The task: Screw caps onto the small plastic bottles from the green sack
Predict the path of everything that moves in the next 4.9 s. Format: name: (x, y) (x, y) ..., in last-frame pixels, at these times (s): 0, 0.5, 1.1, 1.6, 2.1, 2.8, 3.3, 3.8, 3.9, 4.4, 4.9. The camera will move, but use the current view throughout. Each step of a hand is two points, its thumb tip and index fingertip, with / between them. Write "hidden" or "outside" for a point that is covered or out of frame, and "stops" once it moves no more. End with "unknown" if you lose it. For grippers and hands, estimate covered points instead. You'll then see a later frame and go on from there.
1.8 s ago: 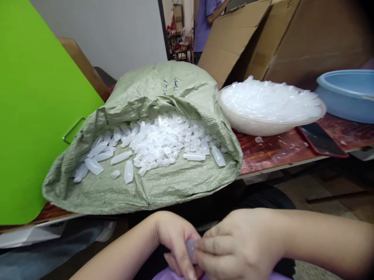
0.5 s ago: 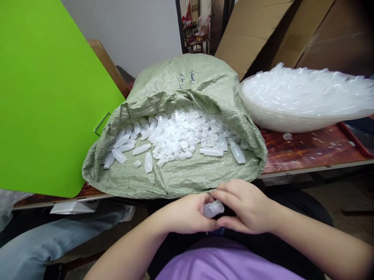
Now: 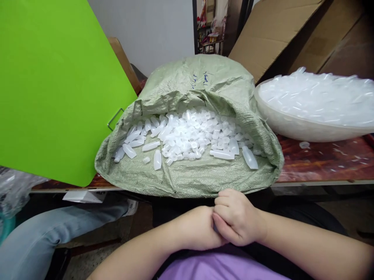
bunch of small plastic bottles: (125, 152) (125, 152) (133, 154) (130, 151) (128, 151) (130, 160) (198, 217) (213, 215) (215, 221) (217, 221) (212, 220)
small translucent cap: hidden (197, 157) (209, 162) (209, 170) (209, 171) (215, 165) (213, 205) (229, 207) (232, 214) (235, 215) (225, 214)
left hand: (229, 238)/(233, 244) (222, 225)/(220, 209) (133, 149)/(120, 148) (137, 157)/(125, 148) (137, 157)/(122, 151) (134, 167)/(126, 150) (198, 235)/(212, 202) (211, 235)/(224, 209) (214, 238)/(228, 212) (217, 238)/(229, 211) (207, 235)/(220, 206)
right hand: (214, 217)/(222, 225) (198, 159)/(200, 154) (206, 166)/(205, 160) (209, 175)/(206, 169) (209, 176)/(206, 170) (215, 172)/(213, 160) (229, 215)/(210, 211) (229, 216)/(226, 207) (234, 215)/(227, 214) (232, 222)/(228, 211) (218, 197)/(222, 195)

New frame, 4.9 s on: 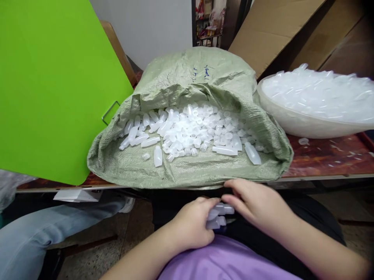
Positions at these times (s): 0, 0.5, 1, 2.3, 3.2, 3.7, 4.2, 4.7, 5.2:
bunch of small plastic bottles: (215, 215) (213, 204) (214, 217) hidden hidden (210, 201) (200, 196) (208, 201) (217, 206)
small translucent cap: hidden (204, 147) (234, 222) hidden hidden hidden hidden hidden hidden
small translucent cap: hidden hidden hidden hidden hidden (193, 152) (222, 208) (232, 207) (240, 207)
left hand: (211, 230)/(223, 201) (220, 221)/(219, 205) (228, 248)/(220, 215) unknown
right hand: (223, 192)/(226, 190) (206, 149)/(205, 144) (244, 227)/(228, 225) unknown

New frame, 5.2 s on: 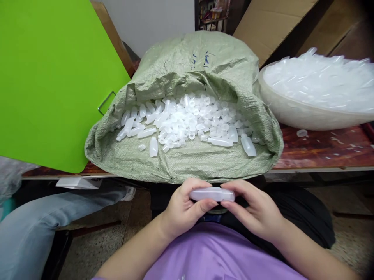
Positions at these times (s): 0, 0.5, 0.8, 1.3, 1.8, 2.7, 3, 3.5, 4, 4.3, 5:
bunch of small plastic bottles: (206, 194) (200, 193) (195, 195) hidden hidden hidden hidden hidden hidden hidden hidden
bunch of small plastic bottles: hidden hidden hidden hidden (148, 144) (148, 131) (122, 127) (143, 132) (144, 131) (135, 126) (196, 187)
small translucent cap: (227, 195) (222, 196) (214, 197) hidden hidden hidden hidden hidden hidden hidden hidden
small translucent cap: hidden hidden hidden hidden (191, 139) (198, 157) (197, 156) (196, 159) (199, 156) (207, 156) (218, 185)
left hand: (213, 202)/(211, 188) (203, 192)/(202, 188) (201, 194)/(196, 193) (212, 195)/(212, 185) (151, 149)/(144, 141) (146, 139)/(146, 132) (123, 133)/(122, 126) (139, 141)/(142, 136) (142, 141)/(143, 136) (144, 135)/(143, 129) (212, 198)/(209, 183)
right hand: (228, 198)/(221, 193) (222, 203)/(218, 193) (212, 200)/(213, 205) (198, 144)/(197, 141) (191, 139)/(194, 136) (195, 160)/(194, 153) (195, 161)/(192, 154) (194, 162)/(191, 157) (197, 161)/(195, 152) (204, 163)/(200, 150) (227, 199)/(218, 191)

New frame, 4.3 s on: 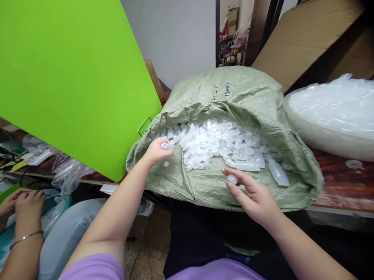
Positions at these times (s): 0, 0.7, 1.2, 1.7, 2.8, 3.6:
bunch of small plastic bottles: (167, 145) (221, 210) (230, 221) (223, 217) (235, 227) (232, 237)
small translucent cap: (233, 179) (245, 213) (261, 224) (247, 220) hidden hidden
small translucent cap: hidden hidden hidden hidden (227, 160) (258, 253)
left hand: (173, 153)/(172, 148) (240, 225)/(235, 208) (250, 236)/(247, 215) (242, 231)/(239, 214) (233, 232)/(241, 227) (243, 255)/(247, 251)
right hand: (229, 187)/(225, 173) (257, 232)/(246, 220) (265, 226)/(252, 219) (247, 217)/(247, 226) (229, 164)/(229, 157) (265, 260)/(250, 250)

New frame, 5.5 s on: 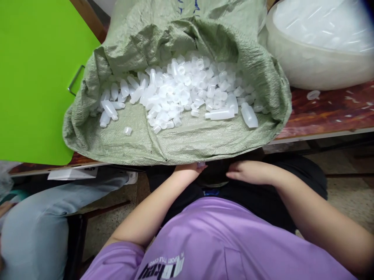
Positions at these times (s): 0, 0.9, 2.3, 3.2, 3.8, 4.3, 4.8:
bunch of small plastic bottles: hidden (182, 172) (203, 186) hidden hidden hidden hidden
bunch of small plastic bottles: hidden (99, 114) (99, 114) (99, 114) (109, 108) hidden hidden
small translucent cap: hidden (181, 128) (213, 184) hidden hidden hidden hidden
small translucent cap: hidden hidden hidden (172, 123) (182, 124) (191, 142) (193, 141)
right hand: (226, 173)/(228, 176) (179, 135)/(175, 127) (210, 179)/(214, 183) (179, 122)/(177, 123) (180, 129)/(177, 121) (190, 147)/(186, 140) (192, 146)/(187, 138)

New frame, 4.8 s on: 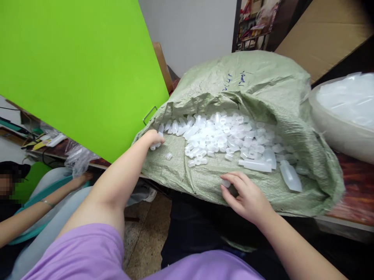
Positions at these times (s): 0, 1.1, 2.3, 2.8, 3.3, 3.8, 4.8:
bunch of small plastic bottles: hidden (227, 214) (227, 218) (227, 222) (222, 216) (221, 214) (219, 217)
small translucent cap: (226, 183) (262, 219) (258, 225) (258, 231) (253, 223) (250, 221) (232, 216)
right hand: (225, 187)/(221, 178) (267, 231)/(259, 225) (259, 236)/(256, 216) (258, 225)/(247, 237) (254, 234)/(248, 222) (247, 229)/(246, 214) (236, 212)/(237, 226)

